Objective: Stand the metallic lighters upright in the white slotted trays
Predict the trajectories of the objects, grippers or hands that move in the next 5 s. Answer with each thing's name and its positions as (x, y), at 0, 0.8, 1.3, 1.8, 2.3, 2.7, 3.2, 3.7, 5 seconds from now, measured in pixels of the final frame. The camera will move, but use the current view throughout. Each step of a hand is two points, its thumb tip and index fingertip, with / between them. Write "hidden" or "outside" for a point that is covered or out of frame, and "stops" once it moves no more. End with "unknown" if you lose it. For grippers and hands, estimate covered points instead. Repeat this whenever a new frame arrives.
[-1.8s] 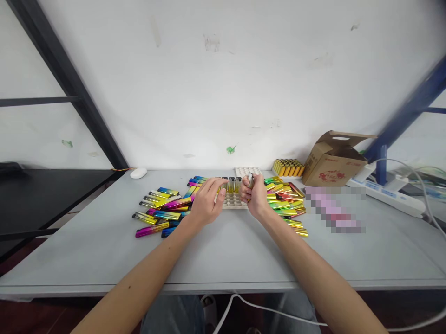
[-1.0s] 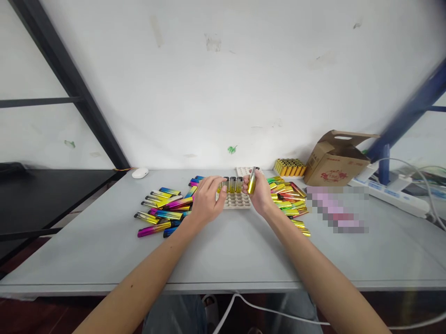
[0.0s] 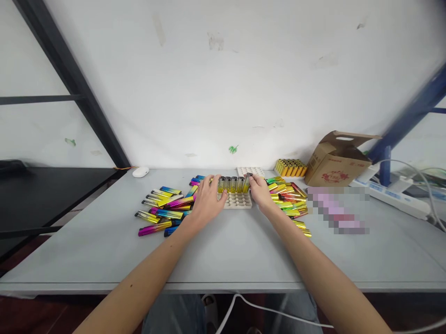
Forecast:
gold metallic lighter: (162, 193) (162, 193) (162, 193) (162, 193) (170, 187) (176, 183) (183, 178) (236, 184) (243, 179)
blue and gold metallic lighter: (171, 190) (171, 190) (171, 190) (177, 187) (181, 185) stops
left hand: (224, 191)/(222, 177) (226, 193)/(222, 175) (222, 186)/(212, 175) (199, 182)/(180, 174) (191, 187)/(181, 174) (189, 188)/(179, 182) (193, 179)/(175, 165) (236, 196)/(232, 172) (233, 193)/(233, 184)

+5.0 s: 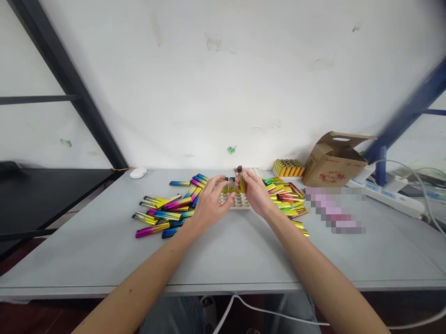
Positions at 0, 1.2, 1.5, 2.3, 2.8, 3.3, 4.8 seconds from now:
gold metallic lighter: (241, 180) (214, 184) (218, 191) (215, 193) (215, 192) (213, 183) (218, 186)
left hand: (232, 194)/(231, 185) (223, 178)/(223, 183) (220, 176)/(226, 191) (219, 182)/(220, 193) (216, 179)/(219, 192) (216, 173)/(218, 179) (217, 187)/(218, 176)
right hand: (243, 172)/(236, 171) (237, 189)/(243, 172) stops

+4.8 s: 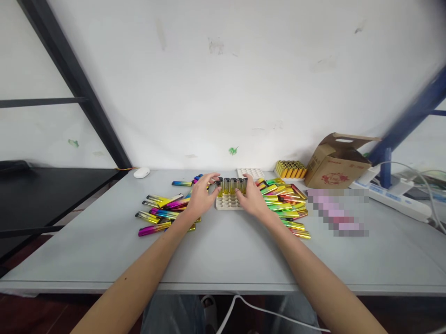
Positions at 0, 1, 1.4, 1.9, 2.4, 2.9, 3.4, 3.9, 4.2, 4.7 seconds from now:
gold metallic lighter: (174, 199) hidden hidden hidden hidden (200, 175) (223, 183) (234, 186) (239, 187) (244, 186)
left hand: (218, 187)/(220, 176) (200, 184)/(183, 178) (196, 191)/(193, 179) (191, 193)/(195, 181) (187, 190)/(188, 176) (201, 175)/(199, 160) (223, 182)/(218, 165) (222, 181)/(221, 173) (213, 176)/(217, 176) (213, 177)/(220, 183)
right hand: (237, 189)/(243, 174) (238, 190)/(243, 175) (237, 189)/(243, 175) (238, 189)/(242, 175) (238, 189)/(242, 174) (241, 184)/(243, 171) (225, 193)/(226, 185) (232, 192)/(230, 187) (235, 189)/(233, 184) (245, 174)/(245, 191)

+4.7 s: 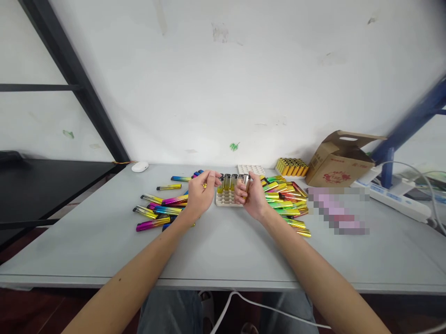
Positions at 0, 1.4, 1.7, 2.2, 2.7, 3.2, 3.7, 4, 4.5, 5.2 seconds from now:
gold metallic lighter: (246, 183) (238, 189) (237, 187) (227, 182) stops
gold metallic lighter: (169, 187) (169, 187) (169, 187) (169, 187) (169, 187) (169, 187) (169, 187) (177, 185) (188, 182) (202, 177)
left hand: (214, 172)/(221, 179) (216, 178)/(218, 173) (219, 182)/(218, 173) (219, 186)/(220, 174) (219, 187)/(220, 175) (220, 183)/(218, 175) (205, 181)/(193, 182) (204, 181)/(197, 182) (184, 188)/(189, 182) (203, 171)/(208, 164)
right hand: (247, 171)/(246, 188) (240, 175)/(235, 191) (237, 178)/(230, 181) (233, 182)/(228, 177) (232, 188)/(228, 178) (232, 190)/(228, 174) (232, 189)/(233, 176) (231, 187)/(232, 172) stops

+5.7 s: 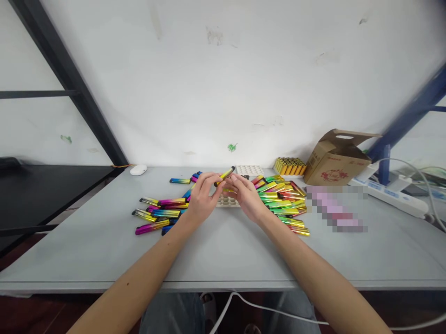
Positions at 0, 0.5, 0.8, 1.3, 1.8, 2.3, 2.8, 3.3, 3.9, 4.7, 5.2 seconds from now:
gold metallic lighter: (224, 176) (245, 178) (246, 178) (248, 180) (248, 183) (245, 183) (244, 184) (243, 186) (235, 181) (232, 186) (232, 185)
left hand: (221, 184)/(223, 180) (230, 190)/(232, 178) (217, 184)/(216, 172) (224, 195)/(226, 178) (225, 196)/(226, 178) (225, 195)/(227, 178) (225, 195)/(226, 178) (223, 193)/(224, 177) (221, 192)/(219, 175) stops
right hand: (231, 176)/(225, 176) (245, 169)/(242, 168) (247, 167)/(239, 173) (252, 166)/(245, 183) (250, 169)/(247, 186) (245, 175)/(245, 186) (242, 177)/(242, 189) (244, 173)/(240, 186) (236, 178)/(230, 177) (234, 186)/(229, 182) (235, 186)/(231, 181)

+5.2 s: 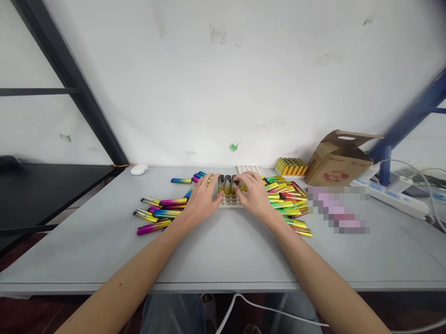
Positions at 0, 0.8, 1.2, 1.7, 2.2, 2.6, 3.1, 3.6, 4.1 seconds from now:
gold metallic lighter: (151, 201) (151, 201) (161, 192) (173, 180) (186, 168) (231, 192) (253, 178) stops
left hand: (221, 191)/(221, 176) (196, 184)/(182, 183) (193, 181)/(187, 176) (171, 188)/(168, 179) (190, 166)/(184, 157) (231, 192)/(227, 186) (218, 187)/(223, 184) (219, 189)/(225, 189) (220, 190)/(226, 189)
right hand: (237, 186)/(233, 181) (237, 187)/(236, 176) (237, 187)/(236, 176) (237, 187)/(236, 176) (237, 184)/(237, 174) (227, 193)/(224, 188) (249, 173)/(245, 180) (254, 169)/(251, 184) (251, 173)/(252, 185)

